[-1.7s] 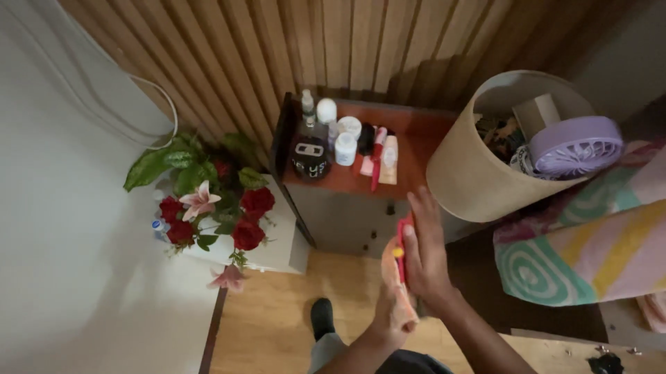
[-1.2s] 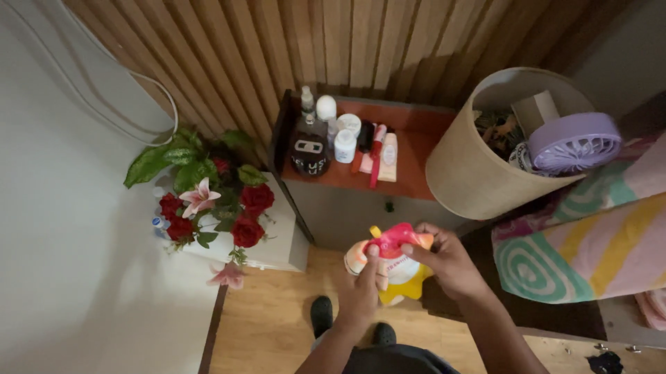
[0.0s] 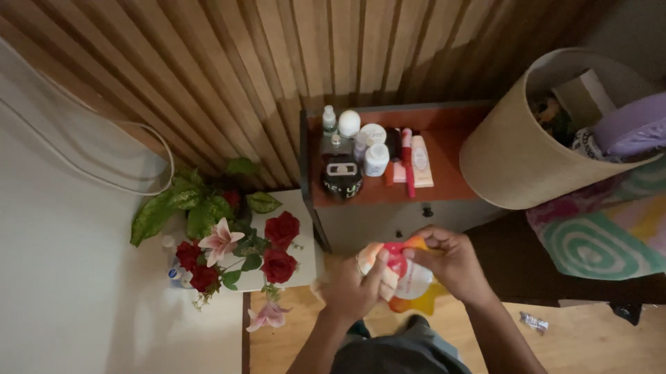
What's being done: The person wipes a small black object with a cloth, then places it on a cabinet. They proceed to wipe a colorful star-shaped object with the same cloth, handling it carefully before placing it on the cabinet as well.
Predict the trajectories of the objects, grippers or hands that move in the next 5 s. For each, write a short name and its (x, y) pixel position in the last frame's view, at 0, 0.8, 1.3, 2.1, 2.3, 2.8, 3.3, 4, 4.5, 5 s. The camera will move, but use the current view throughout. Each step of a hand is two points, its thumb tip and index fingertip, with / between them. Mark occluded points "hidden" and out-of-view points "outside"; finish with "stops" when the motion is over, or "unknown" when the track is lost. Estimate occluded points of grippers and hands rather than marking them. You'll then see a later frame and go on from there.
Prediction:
orange and white checked cloth: (375, 265) (374, 248) (470, 289) (464, 272) (399, 259) (380, 261) (401, 289) (466, 340) (488, 309) (486, 347)
yellow and red star-shaped pouch: (412, 276) (426, 247) (497, 235) (470, 205) (423, 227) (427, 263) (429, 283) (496, 316) (511, 331) (505, 308)
left hand: (385, 261)/(384, 269) (339, 243)/(366, 238) (468, 310)/(477, 269) (507, 306)/(486, 233) (411, 253)/(399, 219) (393, 252)/(395, 236) (406, 277)/(402, 267) (468, 320)/(444, 335) (516, 326)/(498, 312) (486, 330)/(479, 328)
right hand: (409, 255)/(408, 248) (435, 281)/(428, 259) (503, 279)/(486, 209) (471, 282)/(474, 223) (436, 285)/(438, 231) (444, 262)/(438, 262) (419, 281)/(408, 276) (499, 298)/(494, 304) (511, 315)/(505, 316) (517, 280)/(506, 273)

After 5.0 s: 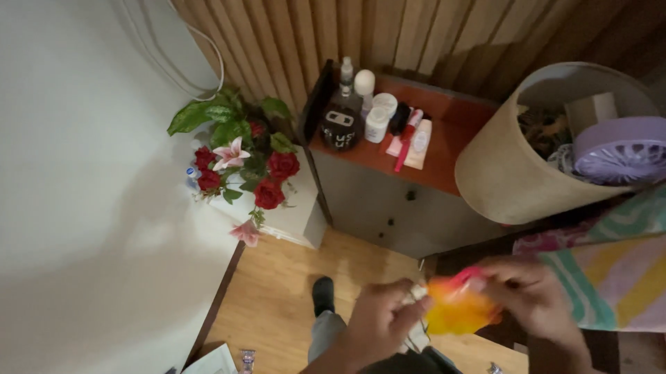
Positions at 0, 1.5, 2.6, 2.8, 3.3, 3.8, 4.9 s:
orange and white checked cloth: (418, 317) (321, 237) (324, 216) (327, 189) (390, 228) (391, 256) (345, 217)
yellow and red star-shaped pouch: (460, 304) (369, 249) (380, 223) (406, 225) (422, 245) (424, 255) (410, 181)
left hand: (424, 301)/(422, 300) (333, 227)/(335, 225) (321, 183)/(331, 183) (316, 192)/(321, 192) (411, 238)/(397, 202) (394, 247)/(397, 241) (335, 213)/(345, 209)
right hand: (483, 284)/(476, 274) (374, 234)/(373, 232) (410, 214)/(404, 218) (433, 214)/(428, 215) (432, 240)/(428, 236) (442, 238)/(438, 236) (442, 185)/(441, 182)

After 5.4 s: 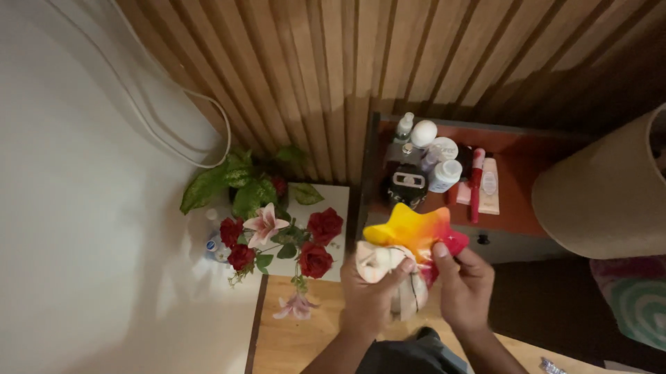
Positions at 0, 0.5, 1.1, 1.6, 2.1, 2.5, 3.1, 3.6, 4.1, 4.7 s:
orange and white checked cloth: (391, 272) (415, 282) (422, 304) (406, 281) (398, 262) (413, 237) (405, 191) (398, 193) (400, 192) (389, 179)
yellow and red star-shaped pouch: (416, 237) (429, 237) (429, 226) (410, 147) (390, 134) (386, 134) (383, 143) (381, 141) (389, 139) (386, 123)
small black container with white lettering: (407, 187) (407, 187) (407, 187) (407, 187) (407, 187) (407, 187) (407, 187) (407, 187) (407, 187) (416, 163)
left hand: (407, 267)/(395, 247) (435, 285)/(425, 259) (420, 279)/(419, 264) (402, 267)/(403, 259) (396, 249)/(398, 246) (419, 243)/(420, 235) (392, 162)/(376, 163) (388, 160)/(373, 166) (386, 156)/(378, 157) (384, 138)/(378, 145)
right hand: (442, 250)/(431, 247) (460, 250)/(447, 248) (462, 250)/(477, 222) (435, 153)/(439, 126) (390, 135)/(401, 107) (381, 141)/(395, 115) (380, 139)/(391, 119) (441, 177)/(442, 171) (425, 199)/(441, 170) (410, 197)/(436, 166)

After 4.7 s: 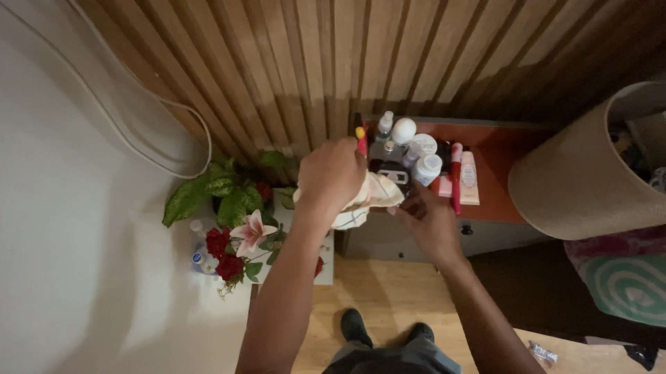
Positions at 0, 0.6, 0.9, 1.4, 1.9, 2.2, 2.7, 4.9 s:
orange and white checked cloth: (366, 197) (362, 200) (362, 202) (362, 201) (361, 201) (351, 215) (352, 265) hidden
small black container with white lettering: (391, 181) (384, 178) (385, 180) (382, 180) (378, 179) (379, 187) stops
left hand: (359, 157)/(353, 164) (355, 162)/(353, 166) (356, 163)/(354, 167) (355, 160)/(353, 165) (362, 156)/(352, 167) (353, 169)/(336, 175) (356, 220)/(344, 226) unknown
right hand: (388, 213)/(411, 181) (389, 213)/(406, 178) (387, 212)/(405, 179) (378, 209)/(398, 180) (373, 210)/(395, 178) (376, 217)/(396, 182) (401, 174)/(405, 158) outside

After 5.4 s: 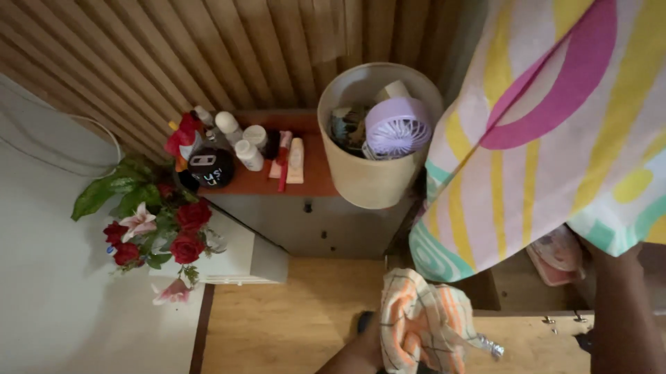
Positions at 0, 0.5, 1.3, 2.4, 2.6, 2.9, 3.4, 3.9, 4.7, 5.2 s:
orange and white checked cloth: hidden (430, 338) outside (293, 371) (284, 366) (282, 331) (312, 347) outside outside (269, 368)
yellow and pink pouch with white label: hidden (592, 274) outside outside (313, 370) outside (354, 365) outside outside outside
right hand: (517, 190)/(521, 180) (620, 306)/(614, 283) outside (327, 354)/(320, 353) (322, 348)/(319, 351) (317, 351)/(322, 357) (353, 343)/(347, 339) (356, 364)/(344, 360) (343, 353)/(345, 354) (304, 371)/(305, 369)

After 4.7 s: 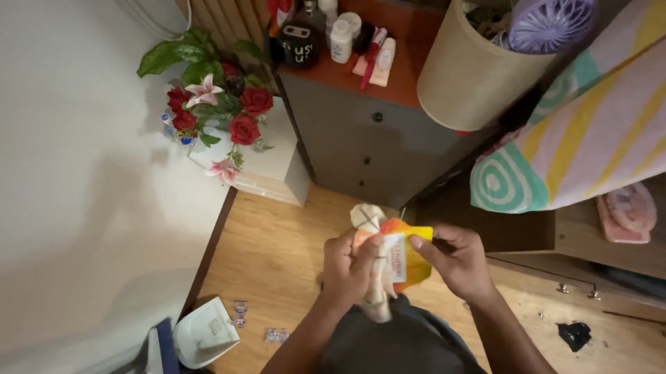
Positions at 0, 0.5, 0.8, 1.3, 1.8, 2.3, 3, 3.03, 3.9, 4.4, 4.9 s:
orange and white checked cloth: (371, 260) (349, 236) (367, 254) (342, 267) (339, 265) (335, 254) (332, 270) (330, 271) (334, 277) (335, 271) (307, 261)
yellow and pink pouch with white label: (404, 258) (374, 258) (386, 283) (370, 275) (372, 269) (368, 253) (369, 272) (369, 273) (368, 271) (374, 262) (381, 266)
left hand: (383, 235)/(376, 253) (356, 239)/(358, 234) (344, 249)/(365, 224) (338, 253)/(335, 253) (338, 262)/(347, 250) (327, 251)/(336, 238) (342, 259)/(343, 237) (345, 263)/(344, 234) (345, 265)/(339, 219) (340, 251)/(331, 216) (286, 244)/(311, 232)
right hand: (415, 245)/(415, 247) (380, 248)/(378, 248) (368, 258)/(365, 251) (365, 263)/(350, 252) (363, 254)/(353, 239) (363, 246)/(367, 247) (358, 262)/(351, 255) (358, 264)/(350, 257) (355, 265)/(353, 265) (368, 260)/(367, 251) (382, 255)/(381, 249)

